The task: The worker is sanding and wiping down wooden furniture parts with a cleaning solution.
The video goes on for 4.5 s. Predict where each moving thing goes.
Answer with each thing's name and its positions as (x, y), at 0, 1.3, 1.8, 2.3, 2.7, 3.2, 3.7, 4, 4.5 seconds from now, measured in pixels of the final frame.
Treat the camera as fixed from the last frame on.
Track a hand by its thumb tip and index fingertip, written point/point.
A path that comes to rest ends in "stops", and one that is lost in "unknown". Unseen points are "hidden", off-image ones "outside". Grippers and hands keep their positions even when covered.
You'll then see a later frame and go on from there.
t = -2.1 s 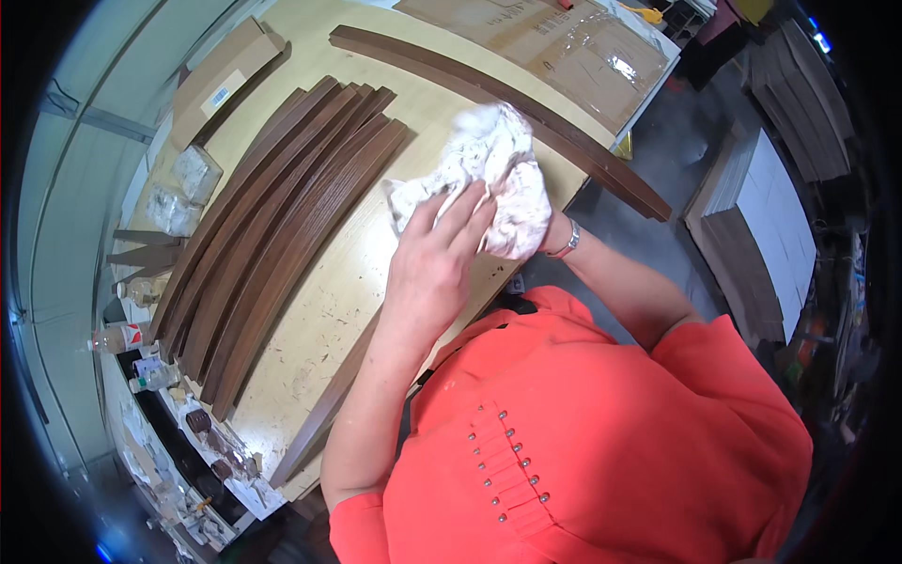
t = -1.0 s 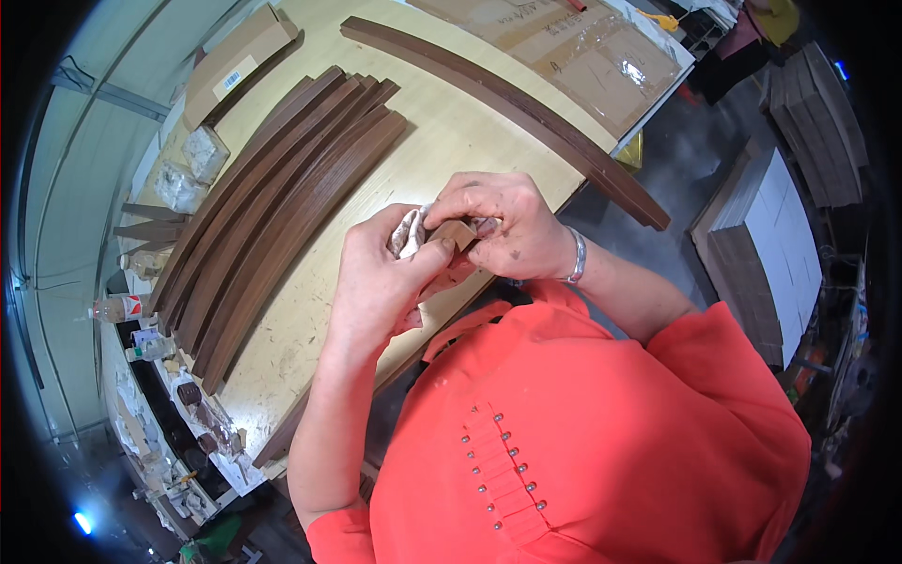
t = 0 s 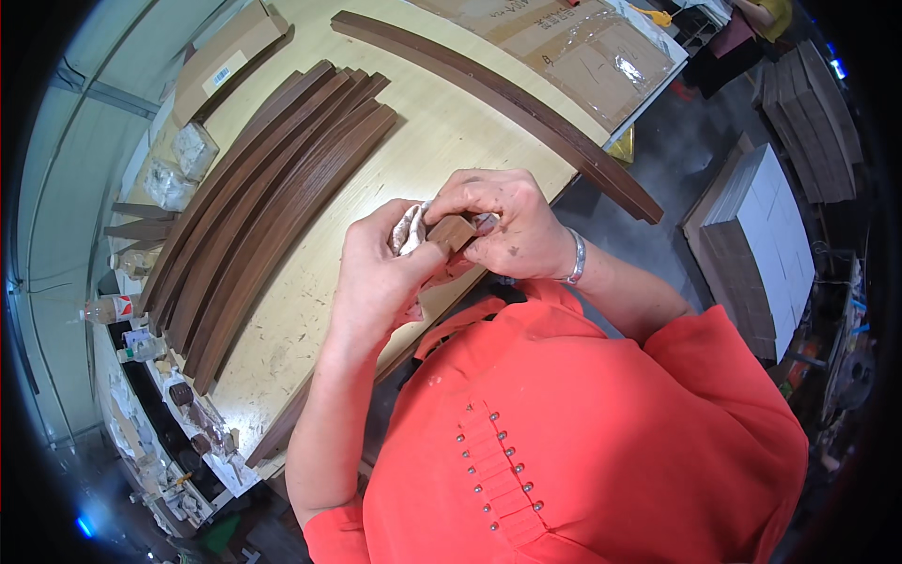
curved brown wooden leg: (396, 347) (360, 311) (408, 285) (401, 306) (374, 333) (296, 325) (342, 303) (340, 342) (336, 379)
stained white rag: (410, 230) (304, 342) (337, 297) (235, 396) (249, 361) stops
left hand: (441, 247)/(440, 227) (318, 384)/(305, 358) (343, 362)/(329, 343) (244, 427)/(232, 424) (359, 378)/(322, 345) (375, 334)/(357, 301) (245, 399)/(240, 394) (246, 437)/(240, 437) (231, 447)/(227, 449)
right hand: (472, 242)/(434, 222) (487, 196)/(473, 165) (558, 139)/(552, 129) (572, 146)/(574, 144) (572, 161)/(572, 158) (504, 303)/(479, 263) (536, 316)/(520, 291) (505, 325)/(478, 305) (457, 366)/(437, 346)

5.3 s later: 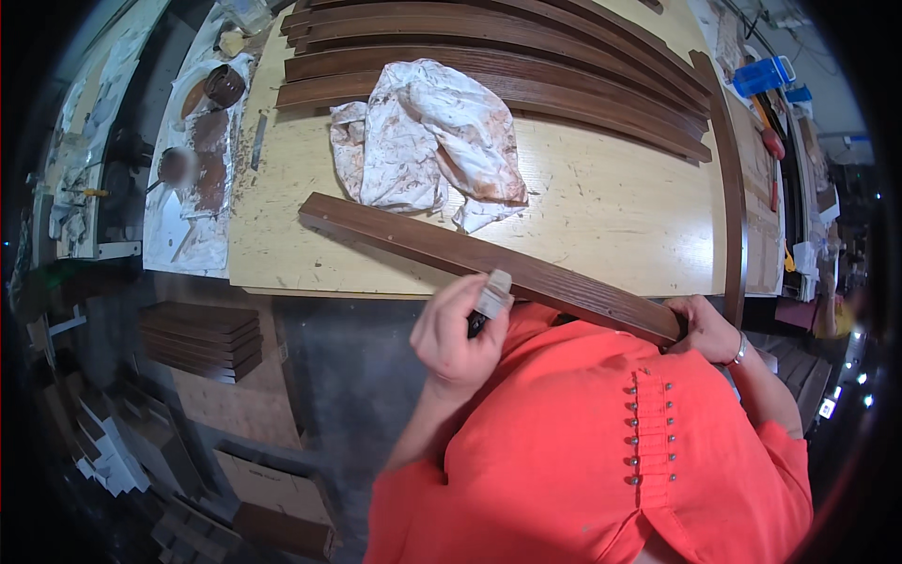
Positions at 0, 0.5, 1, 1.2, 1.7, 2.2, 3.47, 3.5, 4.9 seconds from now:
curved brown wooden leg: (486, 259) (492, 260) (490, 264) (494, 267) (528, 270) (715, 162) (730, 175) stops
curved brown wooden leg: (514, 96) (514, 96) (514, 96) (514, 96) (514, 96) (514, 96) (520, 96) (512, 95) (519, 235)
stained white rag: (428, 144) (428, 144) (428, 144) (428, 144) (428, 144) (428, 144) (428, 144) (428, 144) (336, 175)
small grey sanding block: (493, 293) (306, 221) (429, 273) (438, 273) (344, 236) (450, 193) (511, 185) (505, 189) (255, 193)
left hand: (481, 288)/(454, 276) (307, 228)/(292, 230) (437, 277)/(414, 278) (439, 281)/(419, 279) (343, 237)/(332, 239) (439, 194)/(424, 196) (493, 176)/(472, 187) (484, 178)/(464, 193) (347, 195)/(320, 169)
right hand: (666, 356)/(659, 332) (665, 351)/(657, 331) (660, 355)/(657, 335) (657, 358)/(655, 335) (669, 352)/(665, 326) (719, 302)/(736, 281) (668, 147)/(671, 131) (662, 145)/(664, 129) (695, 335)/(692, 324)

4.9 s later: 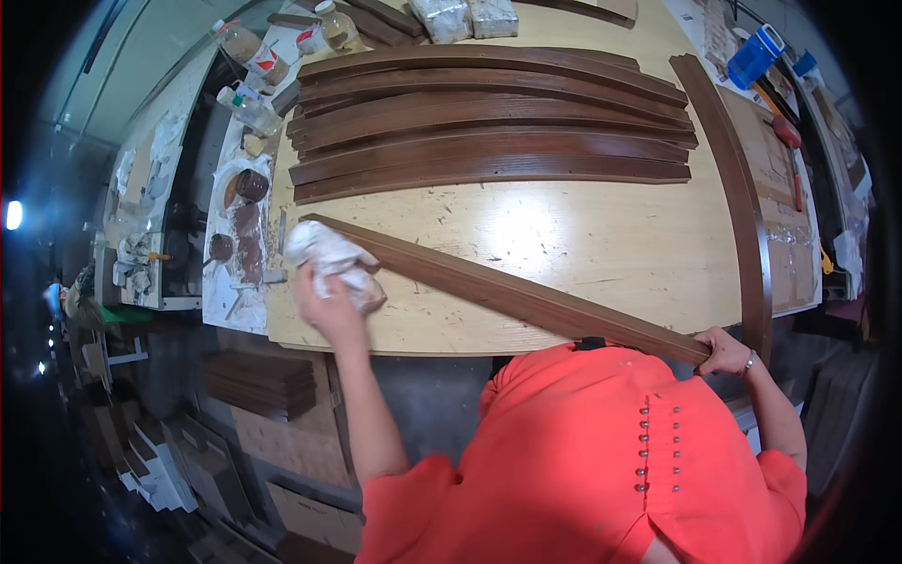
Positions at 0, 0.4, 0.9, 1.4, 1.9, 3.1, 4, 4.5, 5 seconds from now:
curved brown wooden leg: (507, 293) (506, 289) (509, 298) (497, 281) (490, 288) (496, 294) (500, 293) (518, 280) (552, 286)
stained white rag: (333, 261) (371, 224) (645, 209) stops
small grey sanding block: (275, 276) (275, 276) (275, 276) (275, 277) (237, 264) (385, 288) (263, 260) (464, 291) (704, 320)
left hand: (339, 277)/(318, 259) (374, 255)/(371, 234) (498, 229)/(498, 195) (282, 284)/(278, 269) (249, 261)/(236, 260) (401, 290)/(384, 278) (273, 260)/(269, 261) (476, 287)/(462, 279) (672, 317)/(671, 298)
right hand: (697, 375)/(696, 363) (693, 364)/(690, 351) (697, 378)/(694, 366) (707, 380)/(712, 365) (712, 377)/(716, 360) (744, 351)/(747, 326) (741, 346)/(744, 320) (730, 329)/(732, 301) (734, 335)/(742, 309)

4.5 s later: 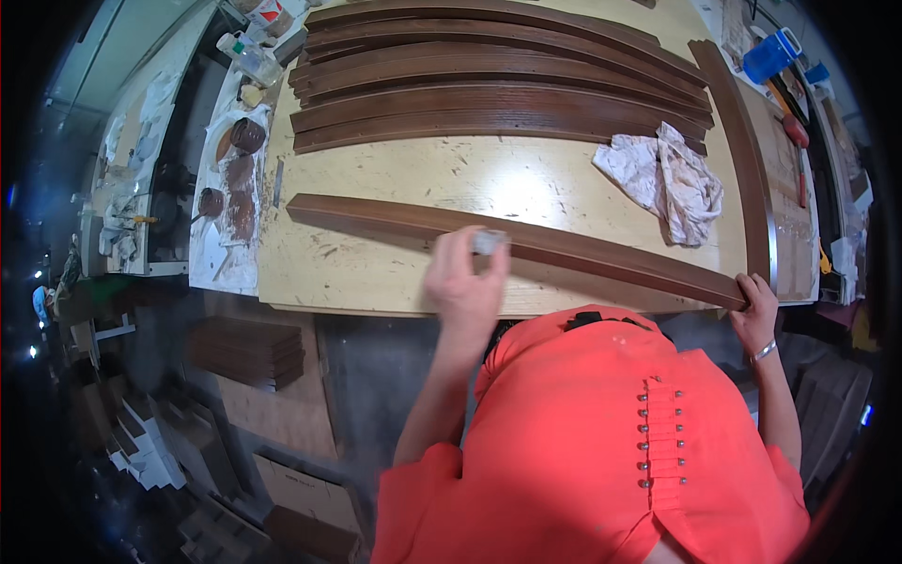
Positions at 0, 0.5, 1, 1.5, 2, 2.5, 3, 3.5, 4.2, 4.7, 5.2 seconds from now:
curved brown wooden leg: (528, 243) (621, 259) (745, 280) (742, 274) (690, 266) (656, 257) (709, 269) (712, 277) (617, 255) (542, 243) (535, 240)
small grey sanding block: (488, 243) (789, 300) (861, 332) (838, 312) (811, 314) (396, 231) (863, 331) (850, 333) (685, 256) (300, 173) (397, 190)
left hand: (494, 243)/(480, 233) (695, 285)/(696, 264) (787, 310)/(802, 294) (760, 293)/(771, 276) (717, 289)/(722, 276) (377, 224)/(362, 230) (772, 286)/(782, 268) (768, 305)/(777, 293) (586, 235)/(575, 223) (304, 174)/(291, 182) (408, 203)/(394, 200)
right hand: (738, 307)/(742, 280) (746, 311)/(755, 287) (758, 308)/(770, 274) (754, 310)/(770, 275) (746, 313)/(761, 278) (744, 305)/(756, 277) (752, 307)/(754, 285) (743, 321)/(749, 292) (740, 312)/(746, 296) (757, 318)/(760, 296) (764, 310)/(754, 321)

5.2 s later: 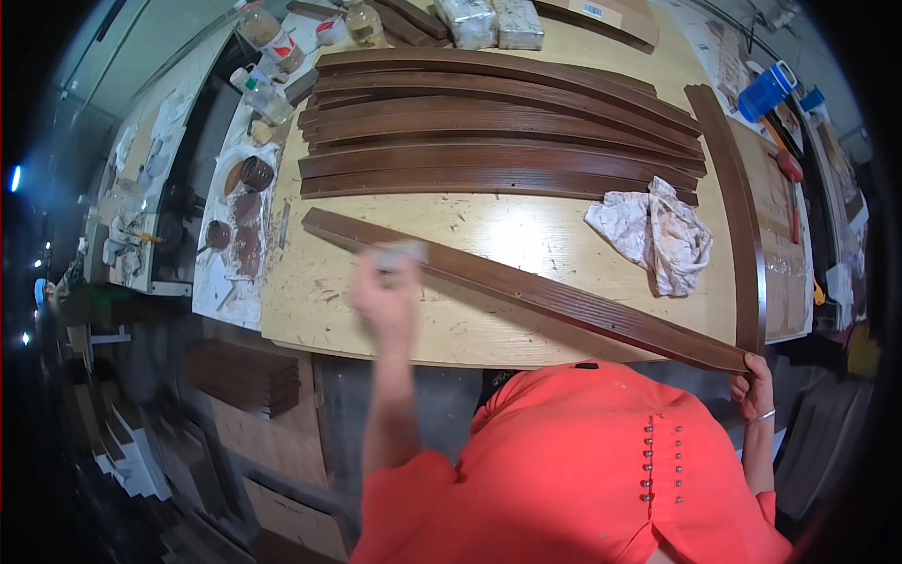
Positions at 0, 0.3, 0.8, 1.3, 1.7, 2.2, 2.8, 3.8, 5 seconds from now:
curved brown wooden leg: (528, 290) (529, 278) (532, 279) (539, 267) (533, 260) (540, 265) (658, 313) (666, 342) (685, 329)
small grey sanding block: (400, 255) (388, 244) (304, 221) (325, 237) (324, 238) (365, 247) (727, 363) (584, 346) (668, 355)
left hand: (408, 257)/(395, 254) (395, 246)/(382, 244) (310, 220)/(302, 226) (335, 241)/(325, 238) (333, 243)/(322, 239) (374, 254)/(360, 244) (721, 361)/(738, 347) (594, 347)/(586, 339) (670, 360)/(662, 336)
right hand: (750, 354)/(740, 365) (754, 338)/(747, 349) (754, 327)/(750, 340) (749, 307)/(748, 318) (748, 300)/(747, 313) (753, 305)/(752, 316) (743, 323)/(739, 343) (726, 344)/(724, 363) (720, 358)/(741, 334)

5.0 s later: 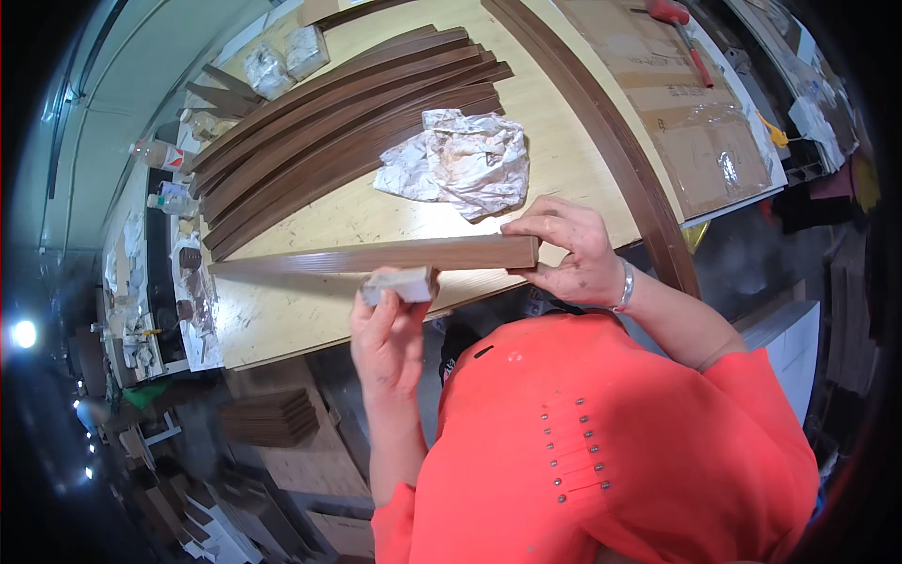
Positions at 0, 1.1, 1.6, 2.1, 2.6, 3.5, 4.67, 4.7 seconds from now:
curved brown wooden leg: (381, 257) (325, 232) (509, 230) (439, 229) (388, 240) (418, 241) (410, 251) (408, 249)
small grey sanding block: (397, 286) (462, 228) (529, 218) (398, 230) (327, 241) (211, 273) stops
left hand: (384, 292)/(392, 270) (476, 235)/(458, 199) (524, 227)/(535, 184) (415, 227)/(393, 222) (339, 238)/(323, 244) (216, 270)/(211, 273) (224, 273)/(220, 271) (225, 274)/(220, 270)
right hand: (520, 265)/(507, 227) (509, 253)/(511, 206) (492, 254)/(507, 229) (538, 256)/(547, 233) (590, 256)/(595, 224) (699, 254)/(703, 214) (622, 257)/(626, 236) (622, 259)/(626, 238)

